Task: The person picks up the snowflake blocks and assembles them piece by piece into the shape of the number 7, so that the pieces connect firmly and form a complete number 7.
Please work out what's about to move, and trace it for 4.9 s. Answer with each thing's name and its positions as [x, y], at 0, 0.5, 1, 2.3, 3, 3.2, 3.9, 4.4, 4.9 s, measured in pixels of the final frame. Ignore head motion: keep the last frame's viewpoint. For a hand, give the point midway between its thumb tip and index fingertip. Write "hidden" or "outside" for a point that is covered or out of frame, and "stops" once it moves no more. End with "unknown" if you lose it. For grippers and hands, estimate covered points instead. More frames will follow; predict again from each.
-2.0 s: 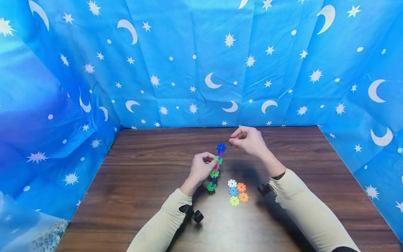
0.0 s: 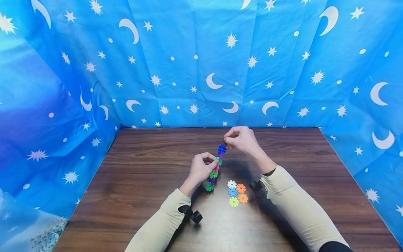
right hand: [228, 139] [228, 140] [228, 143] [233, 144] [239, 143] [242, 144] [252, 151] [255, 155] [258, 164]

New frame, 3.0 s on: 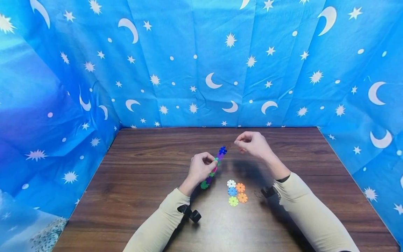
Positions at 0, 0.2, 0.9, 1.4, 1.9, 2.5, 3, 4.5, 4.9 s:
right hand: [239, 142] [241, 143] [251, 150] [255, 155] [257, 163] [259, 173] [260, 178] [259, 191] [258, 192]

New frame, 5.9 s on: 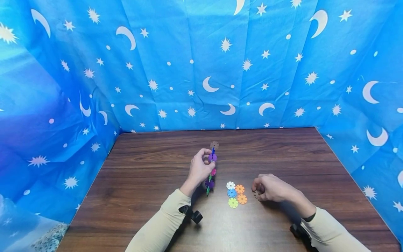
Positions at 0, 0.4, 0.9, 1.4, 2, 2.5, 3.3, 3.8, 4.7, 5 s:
brown snowflake block: [256, 193] [255, 192] [254, 192] [252, 187] [247, 176] [241, 165] [236, 148] [231, 145] [224, 140] [221, 140]
right hand: [258, 195] [259, 193] [259, 191] [255, 183] [250, 174] [244, 162] [238, 146] [235, 142] [227, 136] [225, 137]

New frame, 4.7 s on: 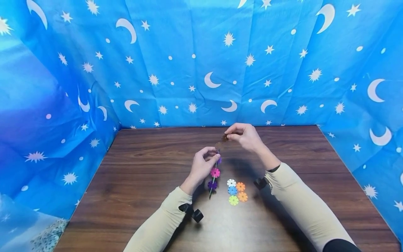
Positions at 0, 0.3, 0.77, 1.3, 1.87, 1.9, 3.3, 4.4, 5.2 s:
brown snowflake block: [225, 138] [223, 138] [222, 138] [221, 139] [222, 141] [222, 141] [223, 144] [224, 147] [225, 146]
right hand: [229, 135] [227, 135] [226, 134] [225, 135] [225, 137] [225, 137] [226, 140] stops

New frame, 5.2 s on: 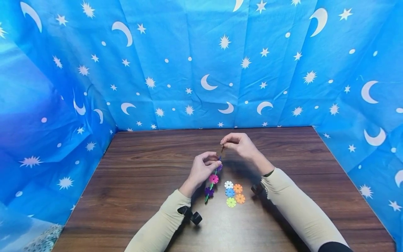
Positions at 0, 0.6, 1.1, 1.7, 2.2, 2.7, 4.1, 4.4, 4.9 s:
brown snowflake block: [220, 154] [219, 153] [217, 152] [213, 152] [213, 153] [212, 152] [212, 155] stops
brown snowflake block: [222, 148] [221, 147] [218, 146] [214, 146] stops
white snowflake block: [229, 185] [229, 185] [229, 185] [229, 185] [229, 185] [229, 184] [228, 181] [226, 169] [224, 156]
left hand: [222, 159] [221, 157] [219, 156] [216, 154] stops
right hand: [225, 143] [229, 142] [230, 150] [228, 173] [228, 181] [229, 183] [230, 178] [229, 167] [227, 153]

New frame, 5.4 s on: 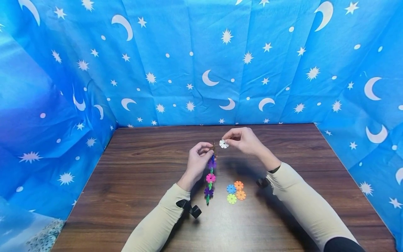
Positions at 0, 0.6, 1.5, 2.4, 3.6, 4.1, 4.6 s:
brown snowflake block: [213, 146] [214, 145] [217, 147] [216, 149] [217, 152] stops
white snowflake block: [224, 143] [219, 137] [218, 138] [217, 140] [218, 143] stops
right hand: [227, 141] [223, 134] [221, 135] [221, 137] [221, 140] stops

